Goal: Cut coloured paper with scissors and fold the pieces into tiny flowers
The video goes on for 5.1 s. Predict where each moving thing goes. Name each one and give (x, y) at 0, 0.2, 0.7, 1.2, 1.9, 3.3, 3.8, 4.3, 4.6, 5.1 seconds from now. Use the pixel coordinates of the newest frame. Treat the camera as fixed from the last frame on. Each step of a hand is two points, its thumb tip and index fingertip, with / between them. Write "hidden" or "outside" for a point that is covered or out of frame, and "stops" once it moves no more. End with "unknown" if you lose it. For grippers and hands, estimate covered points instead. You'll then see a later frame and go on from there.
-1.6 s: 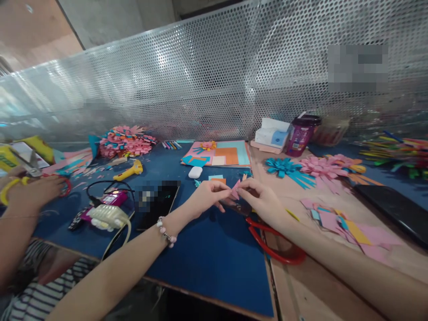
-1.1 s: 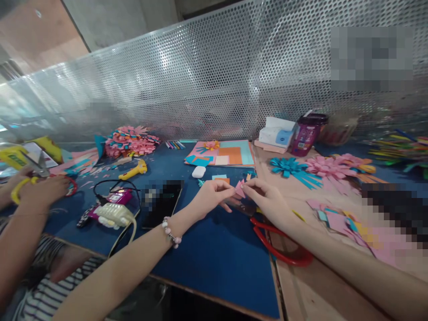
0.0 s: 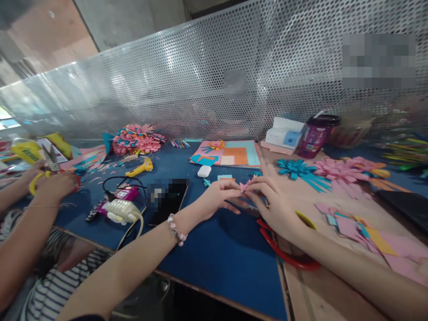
small folded pink paper piece: (243, 188) (243, 189) (243, 190) (244, 190) (245, 191) (247, 190) (243, 198) (244, 194) stops
left hand: (244, 193)/(244, 192) (244, 193)/(244, 193) (245, 193)/(245, 194) (246, 193)/(246, 195) (248, 196)/(247, 197) (246, 193)/(246, 196) (246, 200)/(244, 202) (246, 197)/(243, 200) (245, 197)/(245, 200) (246, 196)/(246, 199)
right hand: (251, 192)/(246, 192) (250, 192)/(246, 193) (251, 191)/(247, 192) (249, 191)/(247, 190) (249, 191)/(249, 190) (248, 190)/(247, 195) (246, 194)/(247, 200) (247, 192)/(244, 195) stops

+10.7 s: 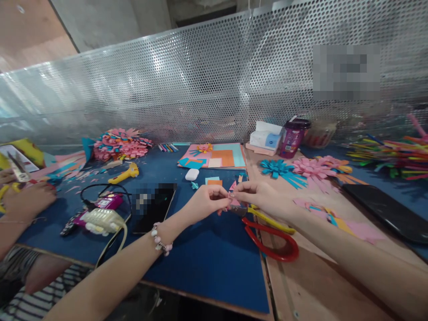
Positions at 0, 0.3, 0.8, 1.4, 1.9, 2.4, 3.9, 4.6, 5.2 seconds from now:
small folded pink paper piece: (233, 201) (233, 203) (228, 192) (230, 193) (230, 194) (230, 193) (230, 194) (220, 198) (217, 201)
left hand: (232, 201)/(232, 203) (232, 203)/(231, 205) (230, 192)/(229, 196) (231, 193)/(228, 197) (231, 194)/(228, 199) (231, 194)/(227, 198) (234, 195)/(233, 198) (221, 190)/(221, 201) (218, 194)/(219, 203)
right hand: (234, 194)/(235, 201) (232, 197)/(235, 203) (236, 190)/(230, 194) (236, 192)/(230, 196) (237, 193)/(230, 198) (237, 190)/(232, 198) (237, 194)/(233, 197) (228, 198)/(223, 201) (226, 202)/(221, 202)

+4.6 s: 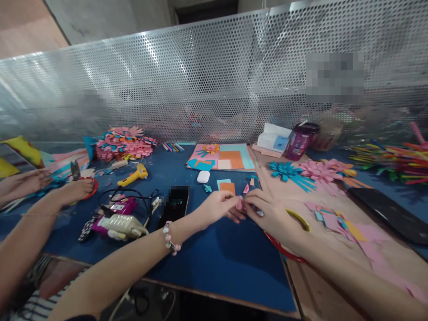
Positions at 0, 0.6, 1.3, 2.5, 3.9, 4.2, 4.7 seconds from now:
small folded pink paper piece: (241, 204) (240, 209) (240, 210) (243, 212) (241, 209) (243, 211) (247, 211)
left hand: (244, 198)/(242, 207) (243, 203)/(242, 211) (244, 206)/(242, 212) (242, 211)/(241, 210) stops
right hand: (248, 204)/(243, 207) (248, 209)/(244, 210) (248, 208)/(243, 211) (246, 208)/(245, 210) (247, 211)/(243, 210) (248, 213)/(244, 212) (253, 212)/(245, 211)

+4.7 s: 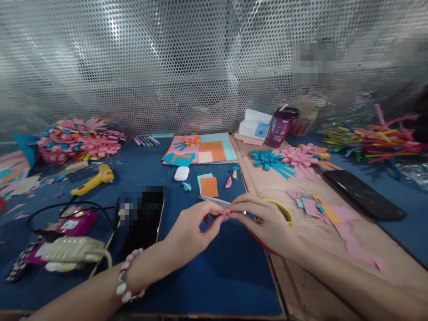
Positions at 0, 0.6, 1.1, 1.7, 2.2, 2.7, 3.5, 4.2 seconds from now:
right hand: (233, 214)/(225, 213) (233, 215)/(229, 215) (234, 216)/(228, 215) (234, 218)/(228, 216) (233, 218)/(230, 218) (232, 217)/(228, 215) (227, 216)/(231, 221) (228, 214)/(226, 218)

